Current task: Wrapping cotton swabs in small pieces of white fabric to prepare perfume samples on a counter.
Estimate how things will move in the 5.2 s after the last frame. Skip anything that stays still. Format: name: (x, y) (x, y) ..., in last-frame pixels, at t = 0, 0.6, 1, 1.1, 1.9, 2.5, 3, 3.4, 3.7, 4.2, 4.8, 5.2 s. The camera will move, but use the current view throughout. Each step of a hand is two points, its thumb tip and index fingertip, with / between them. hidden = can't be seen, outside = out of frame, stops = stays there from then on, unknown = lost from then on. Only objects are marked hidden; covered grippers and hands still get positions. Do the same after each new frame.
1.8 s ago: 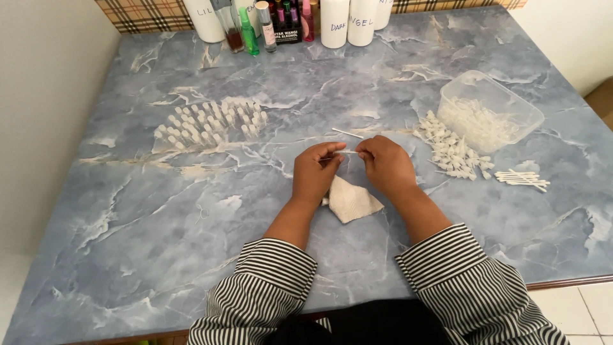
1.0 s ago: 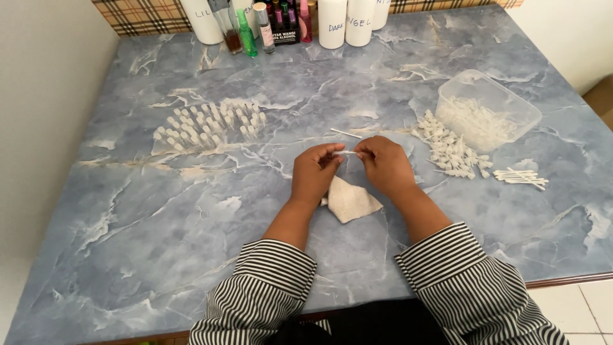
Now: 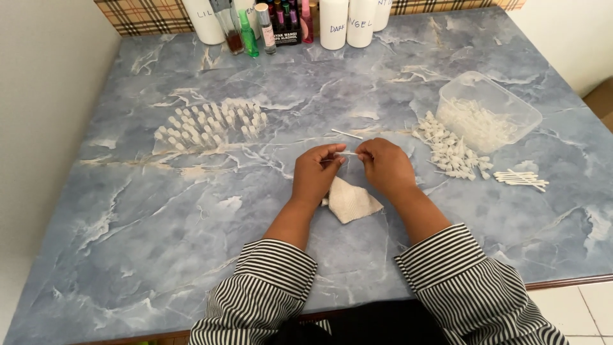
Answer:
white cotton swab: (349, 153) (349, 154) (348, 155) (349, 153) (350, 154) (350, 156) (352, 155) (351, 156) (350, 156) (356, 166) (356, 172) (356, 172)
small clear sample vial: (329, 158) (328, 158) (328, 158) (328, 157) (329, 158) (329, 159) (330, 158) (330, 158) (330, 158) (324, 154) (327, 140) (332, 143)
left hand: (344, 159)/(344, 146) (342, 160)/(344, 146) (342, 160)/(344, 146) (342, 160)/(344, 147) (342, 160)/(345, 147) (343, 161)/(346, 147) (343, 161)/(346, 148) (342, 161)/(345, 147) (343, 160)/(345, 147) (338, 151)/(335, 139) stops
right hand: (362, 154)/(361, 154) (360, 154)/(358, 154) (360, 155)/(358, 156) (360, 155)/(359, 153) (360, 156)/(359, 155) (362, 156)/(361, 157) (361, 154)/(362, 154) (360, 158)/(359, 158) (361, 155)/(359, 155) (364, 166)/(364, 164) (352, 156)/(348, 144) (346, 157)/(343, 144)

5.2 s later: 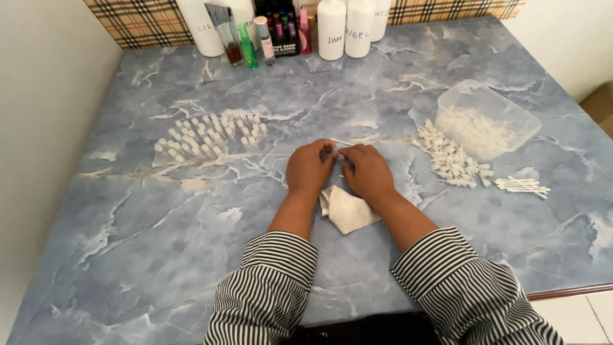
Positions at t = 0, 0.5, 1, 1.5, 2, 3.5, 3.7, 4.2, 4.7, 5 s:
white cotton swab: (345, 143) (346, 143) (347, 145) (359, 147) (356, 167) (357, 174) stops
left hand: (336, 155)/(334, 146) (336, 155)/(333, 146) (335, 156)/(333, 146) (334, 155)/(331, 145) (333, 153)/(330, 141) (314, 152)/(307, 123) (319, 152)/(308, 122) (324, 155)/(312, 123) stops
right hand: (344, 165)/(341, 152) (362, 147)/(359, 138) (363, 151)/(365, 152) (368, 154)/(374, 155) (369, 167)/(372, 168) (418, 126)/(413, 142) (415, 126)/(413, 143) (407, 131)/(412, 150) (402, 138)/(405, 151) (400, 141)/(402, 152)

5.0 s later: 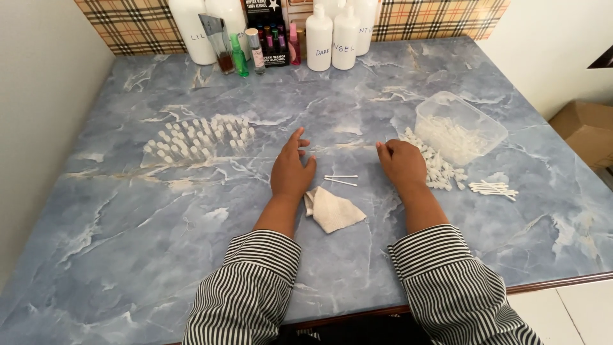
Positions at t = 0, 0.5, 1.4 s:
right hand: (381, 147)/(384, 158) (375, 152)/(380, 159) (349, 167)/(352, 168)

